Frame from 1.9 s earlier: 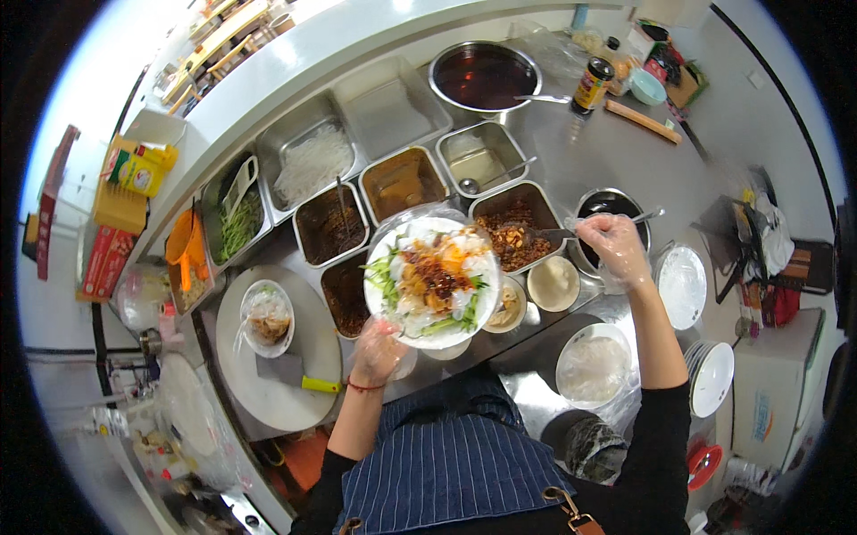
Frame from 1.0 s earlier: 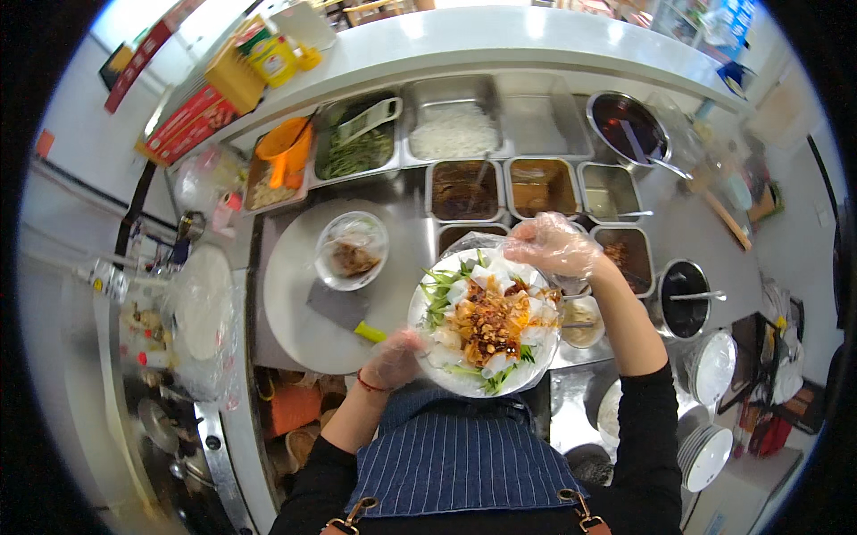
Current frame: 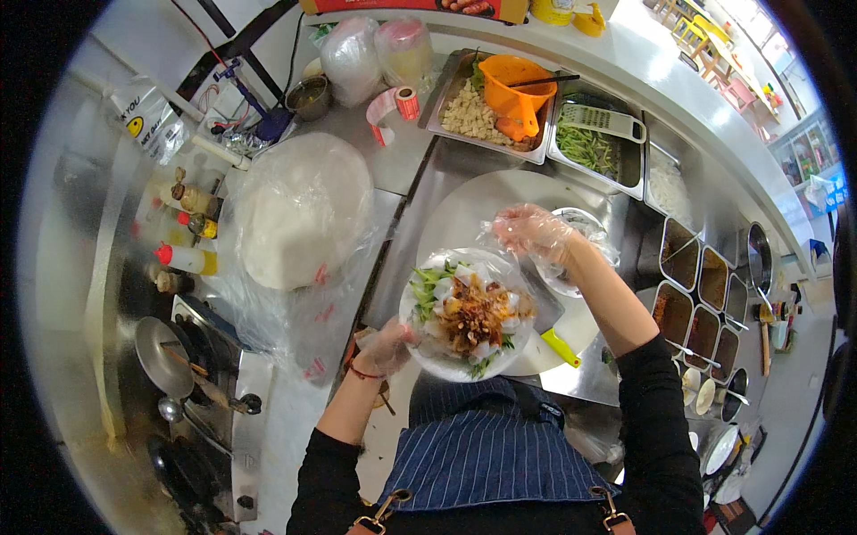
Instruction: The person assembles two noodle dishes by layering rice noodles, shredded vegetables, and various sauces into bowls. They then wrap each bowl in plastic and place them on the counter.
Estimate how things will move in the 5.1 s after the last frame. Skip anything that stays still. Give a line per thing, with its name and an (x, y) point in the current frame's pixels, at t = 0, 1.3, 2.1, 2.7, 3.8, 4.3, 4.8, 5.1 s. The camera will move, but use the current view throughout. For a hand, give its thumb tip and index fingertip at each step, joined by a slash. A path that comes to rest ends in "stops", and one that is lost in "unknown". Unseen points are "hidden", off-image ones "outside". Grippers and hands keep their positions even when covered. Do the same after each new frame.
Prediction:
white patterned bowl: (466, 318) (453, 260) (453, 260) (453, 260) (453, 260) (448, 261) (562, 345) (616, 455)
white patterned bowl: (578, 250) (578, 250) (578, 250) (578, 250) (578, 250) (566, 255) (607, 354) (612, 454)
bag of noodles with cucumber and chili: (467, 310) (447, 259) (452, 265) (456, 269) (472, 183) (464, 187) stops
tied bag of sauced noodles: (587, 249) (587, 249) (587, 249) (587, 249) (515, 196) stops
left hand: (415, 331)/(435, 309) (391, 287)/(397, 285) (408, 260)/(411, 257) (434, 275)/(430, 269) (464, 187)/(458, 179) (408, 269)/(401, 278) (518, 323)/(517, 322) (592, 378)/(592, 371)
right hand: (493, 242)/(491, 237) (522, 252)/(511, 247) (512, 248)/(513, 253) (486, 254)/(478, 258) (528, 194)/(530, 197) (588, 276)/(600, 272) (582, 365)/(589, 353) (604, 478)/(610, 471)

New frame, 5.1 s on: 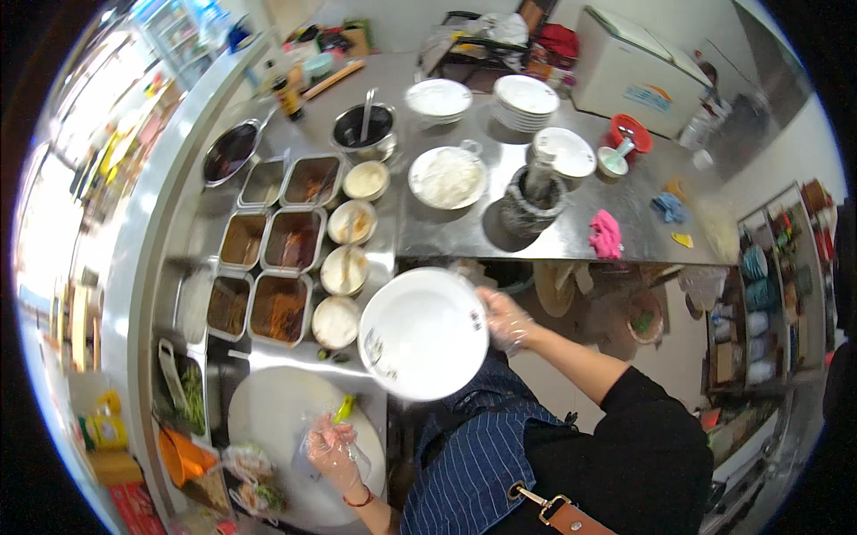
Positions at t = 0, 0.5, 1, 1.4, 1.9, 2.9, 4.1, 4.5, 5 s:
white patterned bowl: (423, 334) (637, 174) (553, 163) (563, 156) (563, 156) (563, 156) (563, 156) hidden hidden
white patterned bowl: (428, 330) (634, 184) hidden hidden hidden hidden hidden hidden hidden
left hand: (333, 424)/(331, 417) (414, 333)/(410, 328) (423, 336)/(422, 332) (417, 341)/(410, 340) (410, 334)/(407, 329) (312, 499)/(310, 493) (307, 480)/(302, 462) (296, 493)/(290, 465) (304, 496)/(291, 455)
right hand: (466, 317)/(461, 304) (653, 200)/(655, 196) (535, 123)/(546, 121) (547, 96)/(546, 102) (427, 263)/(407, 326) (294, 450)/(315, 477) (282, 378)/(281, 418) (265, 374)/(262, 391) (271, 431)/(281, 433)

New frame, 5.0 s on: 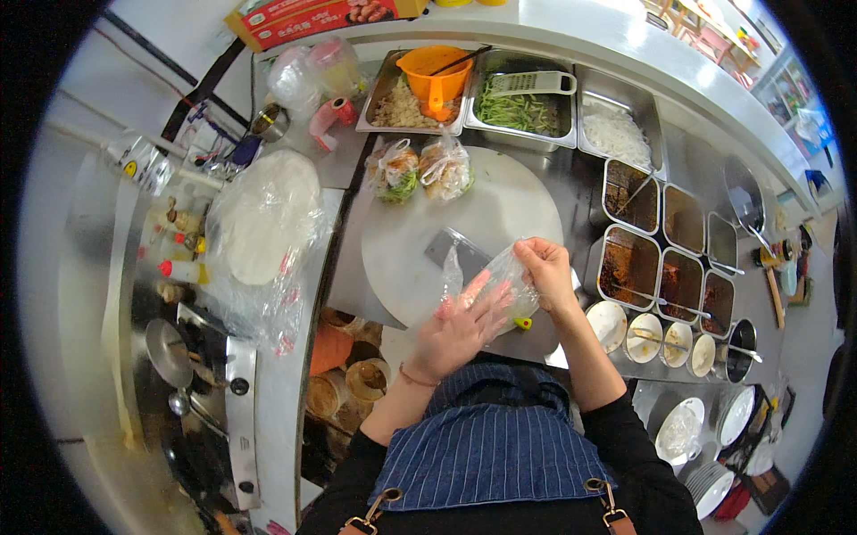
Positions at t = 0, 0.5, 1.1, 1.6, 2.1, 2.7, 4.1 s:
large clear plastic cover sheet: (270, 243) (270, 243) (270, 243) (267, 258) (268, 232) (264, 220) hidden
white bowl with crumpled plastic: (680, 431) (680, 431) hidden hidden hidden hidden (695, 446)
left hand: (445, 295)/(491, 275) (366, 323)/(394, 286) (278, 292)/(266, 281) (247, 311)/(239, 305) (313, 210)/(304, 194) (363, 329)/(362, 309) (618, 412)/(637, 396)
right hand: (515, 247)/(509, 255) (500, 221)/(506, 210) (431, 270)/(438, 248) (305, 215)/(294, 202) (326, 317)/(324, 310) (289, 238)/(285, 216) (678, 438)/(695, 433)

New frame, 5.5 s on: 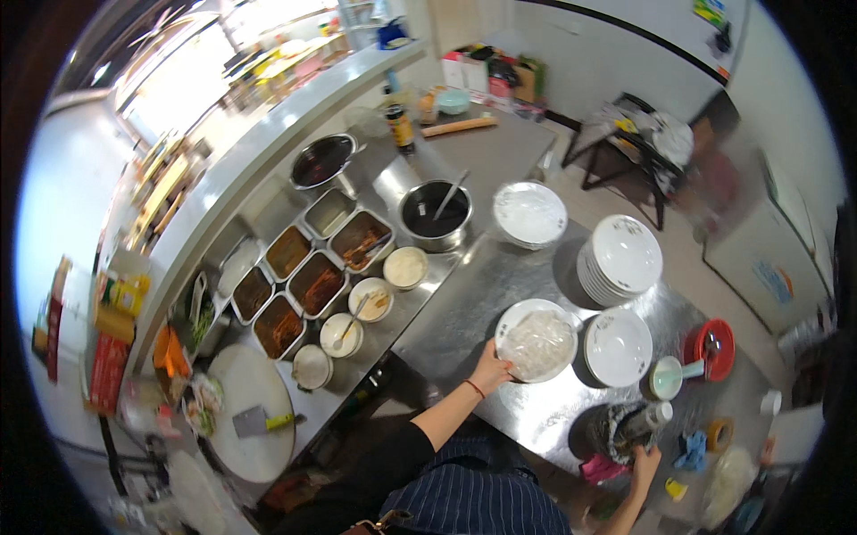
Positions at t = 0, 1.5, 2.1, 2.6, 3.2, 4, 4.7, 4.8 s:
light blue bowl: (453, 102) (453, 102) (453, 102) (453, 102) (465, 103) (248, 437) (246, 443) (246, 443)
left hand: (512, 362)/(506, 335) (329, 445)/(338, 452) (307, 443)/(319, 463) (329, 462)/(352, 482) (337, 470)/(366, 478) (293, 480)/(301, 477) (151, 399)/(141, 399) (142, 390)/(130, 390)
right hand: (638, 447)/(641, 447) (481, 152)/(481, 140) (465, 118)/(467, 107) unknown

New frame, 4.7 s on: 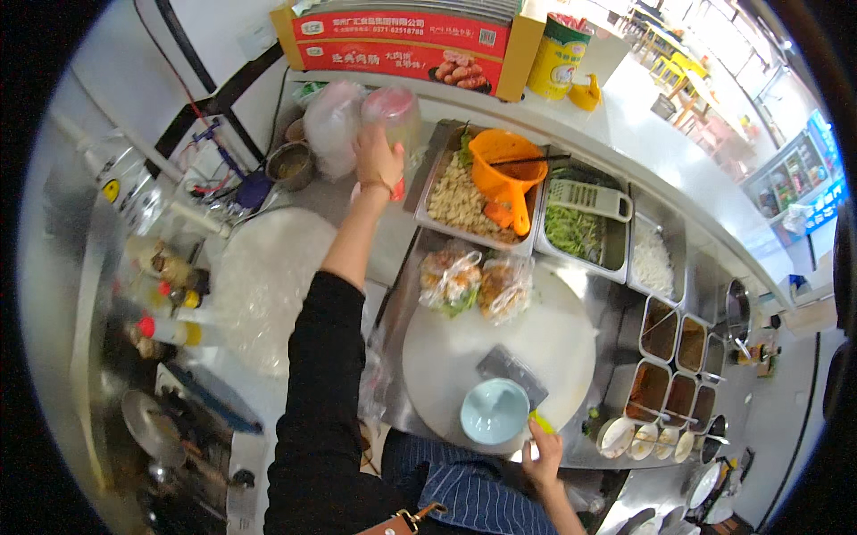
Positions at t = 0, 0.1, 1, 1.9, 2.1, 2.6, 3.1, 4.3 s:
small clear plastic bag: hidden hidden (415, 337) (506, 465) (501, 427) (485, 410) (492, 410) (481, 386)
left hand: (396, 149)/(384, 128) (391, 117)/(375, 93) (340, 345)/(352, 339) (481, 436)/(498, 419) (457, 404)/(471, 397) (444, 404)/(454, 393) (442, 409)/(451, 386) (412, 384)/(425, 368)
right hand: (528, 445)/(531, 424) (541, 449)/(548, 429) (473, 329)/(462, 326) (550, 453)/(534, 460) (562, 411)/(548, 404) (514, 411)/(509, 410) (533, 421)/(534, 415) (502, 386)/(486, 378)

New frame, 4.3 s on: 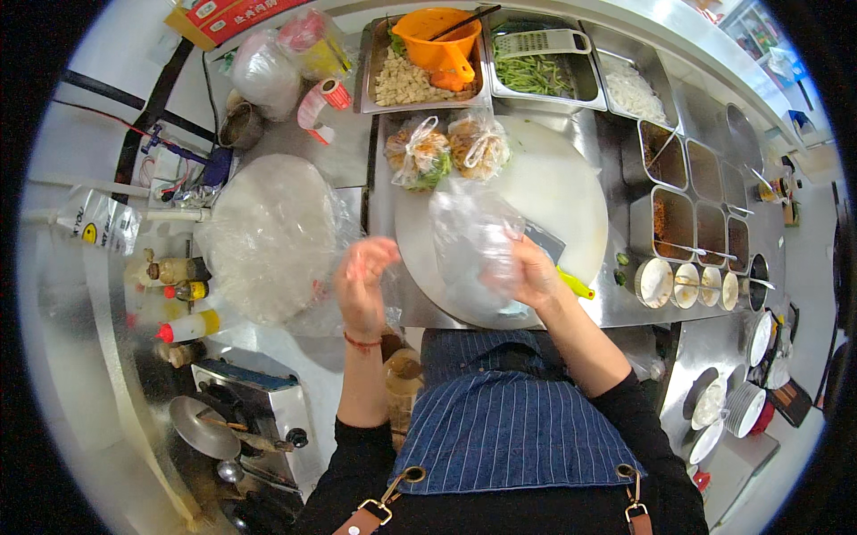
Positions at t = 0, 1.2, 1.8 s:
light blue bowl: (485, 288) (505, 275) (502, 273)
small clear plastic bag: (475, 243) (504, 282) (502, 275)
left hand: (395, 259)/(406, 239) (466, 311)/(462, 269) (453, 271)/(462, 249)
right hand: (499, 237)/(479, 234) (546, 275)/(541, 252) (540, 267)/(548, 250)

